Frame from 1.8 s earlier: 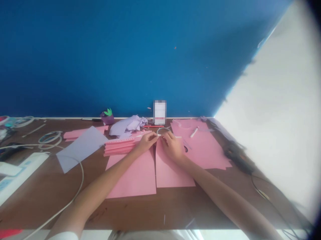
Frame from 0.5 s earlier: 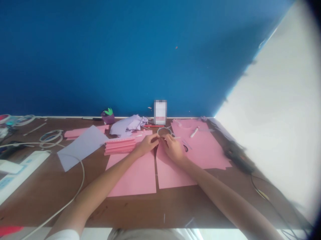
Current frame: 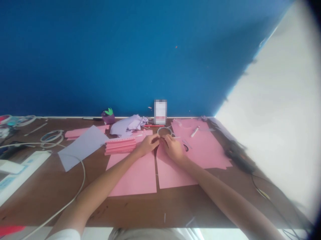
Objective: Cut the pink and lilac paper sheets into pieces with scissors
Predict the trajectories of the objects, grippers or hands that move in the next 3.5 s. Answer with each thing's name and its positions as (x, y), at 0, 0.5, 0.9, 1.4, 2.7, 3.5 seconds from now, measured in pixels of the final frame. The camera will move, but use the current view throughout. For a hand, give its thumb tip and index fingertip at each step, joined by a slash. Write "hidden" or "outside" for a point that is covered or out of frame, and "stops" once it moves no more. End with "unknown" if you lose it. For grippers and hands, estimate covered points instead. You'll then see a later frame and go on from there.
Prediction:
pink paper sheet: (174, 165) (174, 165) (174, 165) (174, 165) (175, 164) (167, 167)

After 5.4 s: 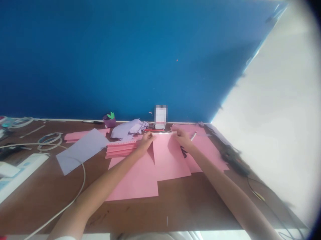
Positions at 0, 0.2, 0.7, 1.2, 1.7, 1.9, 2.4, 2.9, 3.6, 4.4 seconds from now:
pink paper sheet: (169, 156) (169, 157) (172, 168) stops
left hand: (156, 136)/(155, 136) (158, 138)/(157, 140) (160, 142)/(163, 140) (160, 144)/(165, 142) (162, 143)/(161, 144) stops
right hand: (175, 135)/(173, 130) (171, 136)/(167, 131) (164, 141)/(158, 136) (165, 143)/(159, 137) stops

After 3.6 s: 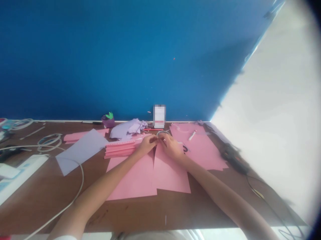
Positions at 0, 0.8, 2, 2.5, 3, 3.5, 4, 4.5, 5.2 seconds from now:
pink paper sheet: (171, 167) (173, 168) (167, 168) (160, 163) (160, 158) stops
left hand: (159, 140)/(159, 141) (159, 142)/(159, 143) (158, 142)/(161, 141) (155, 136)/(155, 138) (152, 134)/(152, 136) (151, 134)/(152, 136) (154, 135)/(154, 135) stops
right hand: (164, 140)/(160, 137) (164, 141)/(159, 137) (163, 140)/(160, 133) (167, 139)/(165, 131) (171, 135)/(170, 127) (170, 134)/(167, 131) (165, 138)/(161, 134) (165, 138)/(160, 135) (167, 137)/(163, 135)

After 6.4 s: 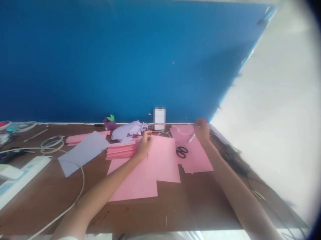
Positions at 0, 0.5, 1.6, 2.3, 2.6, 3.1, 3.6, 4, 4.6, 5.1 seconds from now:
pink paper sheet: (163, 158) (164, 160) (162, 163) (162, 163) (162, 163) (161, 163) (156, 158) stops
left hand: (152, 138)/(152, 133) (151, 139)/(152, 132) (159, 146)/(163, 141) (159, 146)/(163, 141) (159, 146)/(162, 140) (159, 145)/(161, 140) (161, 141)/(161, 135) (161, 141)/(163, 139) (161, 139)/(162, 140) (160, 140)/(160, 140)
right hand: (195, 125)/(195, 121) (172, 141)/(169, 140) (171, 142)/(169, 142) (171, 142)/(168, 142) (171, 142)/(169, 143) (172, 142)/(169, 142) (170, 138)/(167, 139) (169, 140)/(165, 140) stops

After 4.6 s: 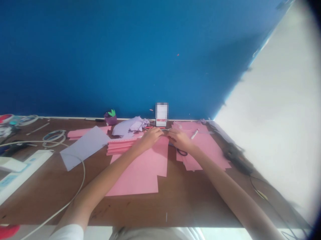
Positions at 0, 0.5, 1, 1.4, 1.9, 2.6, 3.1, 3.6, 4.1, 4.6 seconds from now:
pink paper sheet: (155, 155) (156, 155) (157, 157) (157, 157) (162, 159) (157, 159) (154, 159) (157, 158) (166, 162) (163, 161)

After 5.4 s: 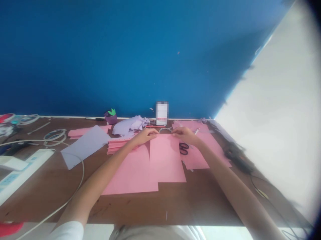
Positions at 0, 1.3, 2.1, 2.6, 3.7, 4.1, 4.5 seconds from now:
left hand: (158, 135)/(159, 135) (157, 134)/(159, 133) (157, 136)/(157, 138) (156, 135)/(153, 140) (156, 135)/(155, 138) stops
right hand: (174, 135)/(172, 134) (177, 130)/(177, 131) (177, 130)/(177, 131) (176, 131)/(176, 132) (177, 132)/(177, 134) stops

